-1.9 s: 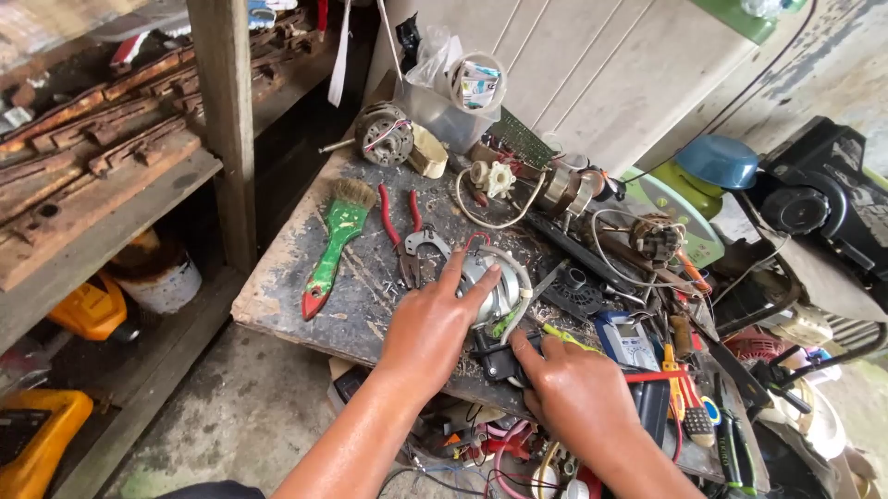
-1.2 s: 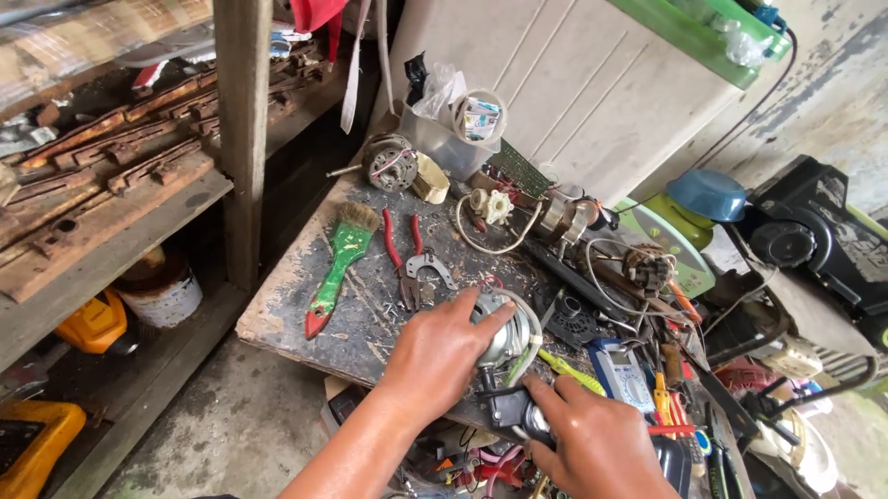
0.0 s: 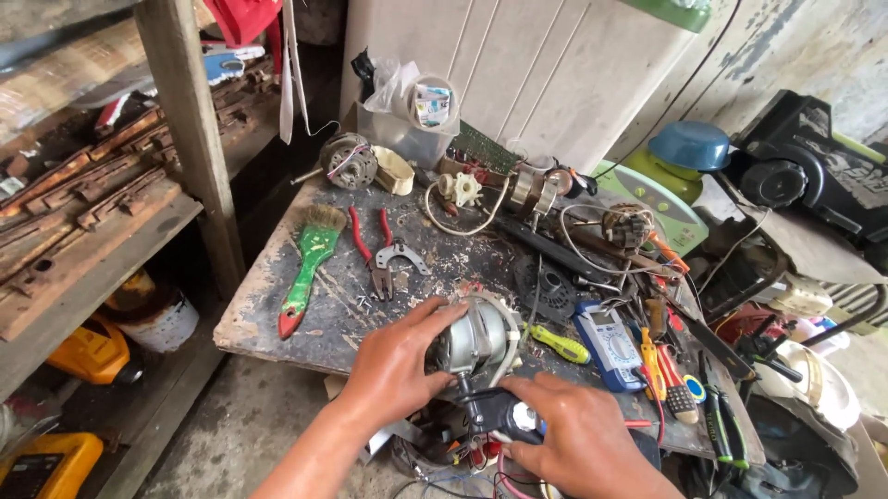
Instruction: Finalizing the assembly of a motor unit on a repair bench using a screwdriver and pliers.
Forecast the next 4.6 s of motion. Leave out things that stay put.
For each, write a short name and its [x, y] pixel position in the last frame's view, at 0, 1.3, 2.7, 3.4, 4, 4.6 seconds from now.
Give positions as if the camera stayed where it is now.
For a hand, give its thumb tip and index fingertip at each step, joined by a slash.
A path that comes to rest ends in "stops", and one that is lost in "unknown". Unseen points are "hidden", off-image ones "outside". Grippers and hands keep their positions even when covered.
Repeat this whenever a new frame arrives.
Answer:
silver fan motor with black and red mount: [486, 381] [478, 384] [536, 305] [537, 309] [530, 304] [528, 305]
blue and red screwdriver: [634, 424] [631, 413] [577, 349] [598, 292] [576, 294] [560, 296]
left hand: [450, 383]/[465, 302] [445, 377]/[466, 296] [473, 352]/[438, 278] [497, 361]/[495, 313] [494, 360]/[506, 315] [496, 361]/[506, 314]
right hand: [508, 449]/[502, 377] [505, 449]/[497, 380] [574, 356]/[563, 319] [572, 283]/[603, 273] [540, 301]/[590, 298] [536, 315]/[564, 299]

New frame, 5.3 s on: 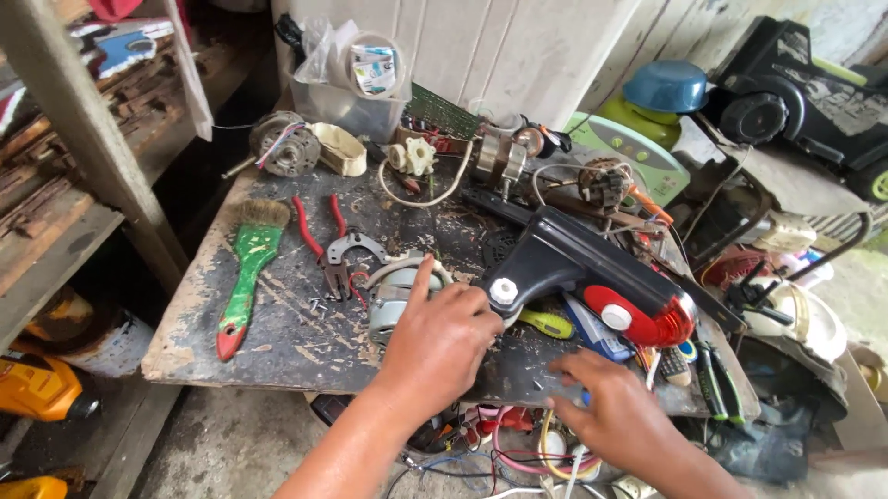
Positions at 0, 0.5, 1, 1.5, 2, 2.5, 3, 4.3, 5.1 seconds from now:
silver fan motor with black and red mount: [527, 277] [526, 274] [524, 268] [521, 271] [521, 271] [521, 271] [521, 271] [516, 274] [527, 296]
blue and red screwdriver: [586, 398] [564, 378] [556, 359] [558, 361] [563, 361] [556, 385] hidden [523, 387] hidden
small metal screw: [537, 385] [531, 367] [522, 342] [525, 344] [530, 345] [510, 373] hidden hidden hidden
left hand: [482, 343]/[498, 335] [493, 333]/[490, 323] [497, 318]/[489, 322] [304, 310]/[310, 309] [298, 320]/[315, 293] [302, 324]/[321, 283] [241, 277]/[259, 243] [430, 342]/[407, 238] [425, 361]/[402, 280]
right hand: [551, 402]/[548, 372] [541, 373]/[538, 372] [533, 351]/[530, 343] [528, 348]/[528, 347] [529, 355]/[530, 351] [511, 385]/[513, 376] [373, 397]/[379, 406] [508, 340]/[516, 323] [497, 360]/[497, 339]

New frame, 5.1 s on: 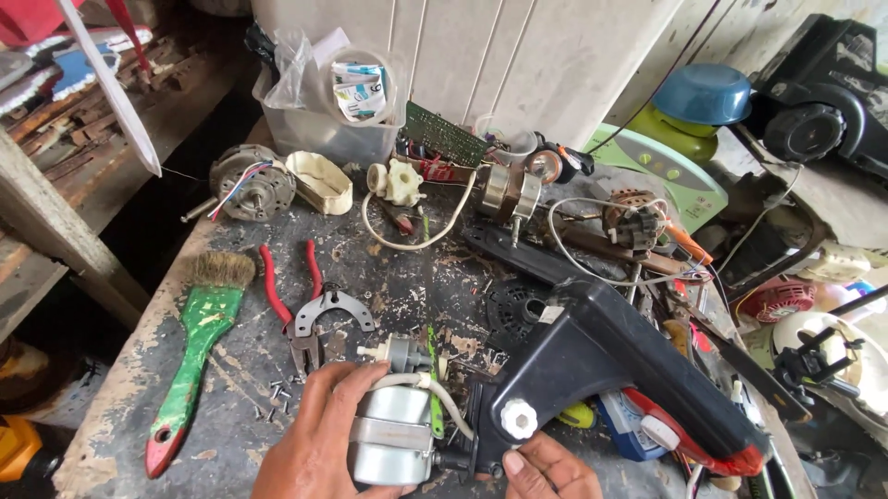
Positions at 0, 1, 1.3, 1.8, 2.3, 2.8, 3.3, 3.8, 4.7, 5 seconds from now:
blue and red screwdriver: hidden hidden hidden [515, 498] outside outside outside outside stops
left hand: [413, 480]/[389, 365] [418, 481]/[390, 365] [413, 484]/[389, 366] [414, 476]/[385, 362] [413, 478]/[399, 366] [417, 491]/[394, 366] [431, 495]/[397, 373] stops
right hand: [505, 456]/[506, 422] [499, 452]/[486, 424] [496, 449]/[481, 423] [506, 449]/[492, 425] [510, 450]/[499, 417] [507, 453]/[499, 417] [517, 452]/[505, 415] [515, 450]/[503, 420] [519, 449]/[505, 411] [517, 452]/[508, 413]

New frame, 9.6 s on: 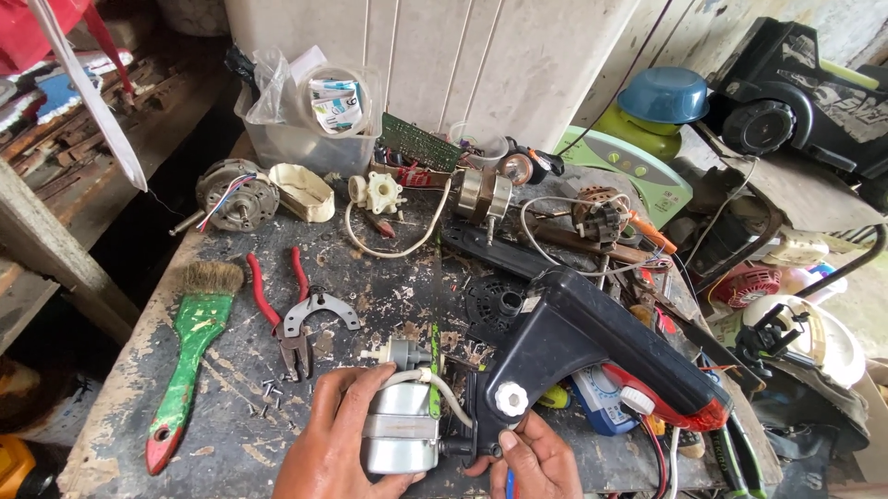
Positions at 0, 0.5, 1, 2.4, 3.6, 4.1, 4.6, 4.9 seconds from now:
blue and red screwdriver: [509, 482] [510, 485] [510, 483] [527, 481] [519, 494] [519, 493] [517, 491] [515, 484]
left hand: [415, 471]/[392, 364] [420, 468]/[395, 364] [422, 467]/[395, 364] [425, 463]/[394, 340] [428, 472]/[392, 338] [444, 472]/[393, 338] [425, 469]/[391, 340] [425, 474]/[382, 341]
right hand: [503, 431]/[496, 398] [502, 429]/[489, 398] [502, 428]/[492, 395] [510, 413]/[489, 398] [504, 420]/[483, 395] [502, 416]/[474, 414] [503, 414]/[483, 418] [501, 416]/[480, 401]

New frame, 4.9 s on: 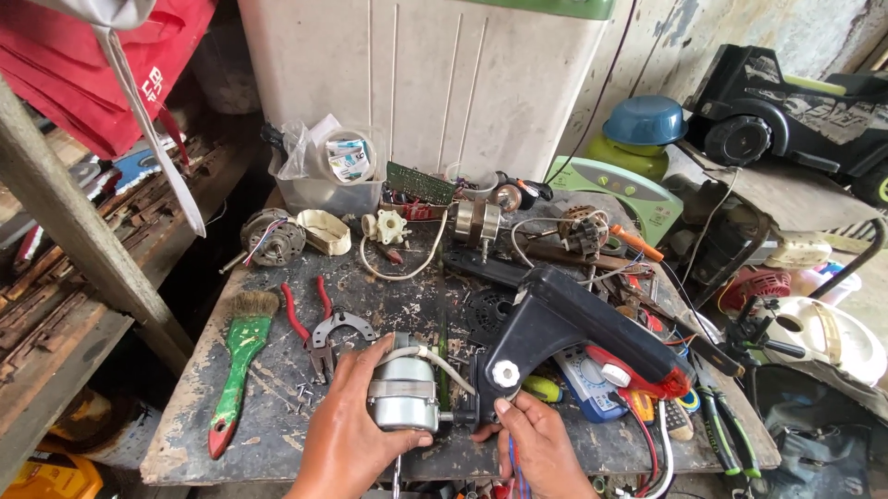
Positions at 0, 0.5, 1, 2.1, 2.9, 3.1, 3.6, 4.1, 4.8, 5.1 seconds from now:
silver fan motor with black and red mount: [524, 345] [524, 343] [507, 360] [509, 336] [521, 335] [524, 330] [491, 362] [506, 346] [513, 352] [514, 354]
blue and red screwdriver: [512, 459] [528, 466] [526, 270] [417, 318] stops
thin green hacksaw blade: [443, 335] [443, 335] [443, 335] [443, 335] [444, 337] [438, 326] [464, 232] [543, 274] [540, 410] [543, 414]
left hand: [429, 442]/[390, 337] [431, 437]/[389, 334] [429, 437]/[384, 335] [426, 433]/[385, 334] [427, 435]/[384, 334] [426, 433]/[385, 334] [426, 435]/[385, 335] [429, 429]/[386, 331] [429, 451]/[395, 363] [432, 455]/[391, 365]
right hand: [497, 401]/[481, 394] [504, 403]/[492, 418] [521, 240]/[545, 219] [417, 298]/[436, 289] [447, 276]/[438, 245] [447, 285]/[450, 238] [466, 261]/[477, 241] [539, 297]/[519, 312] [498, 445]/[498, 421] [498, 448]/[500, 426]

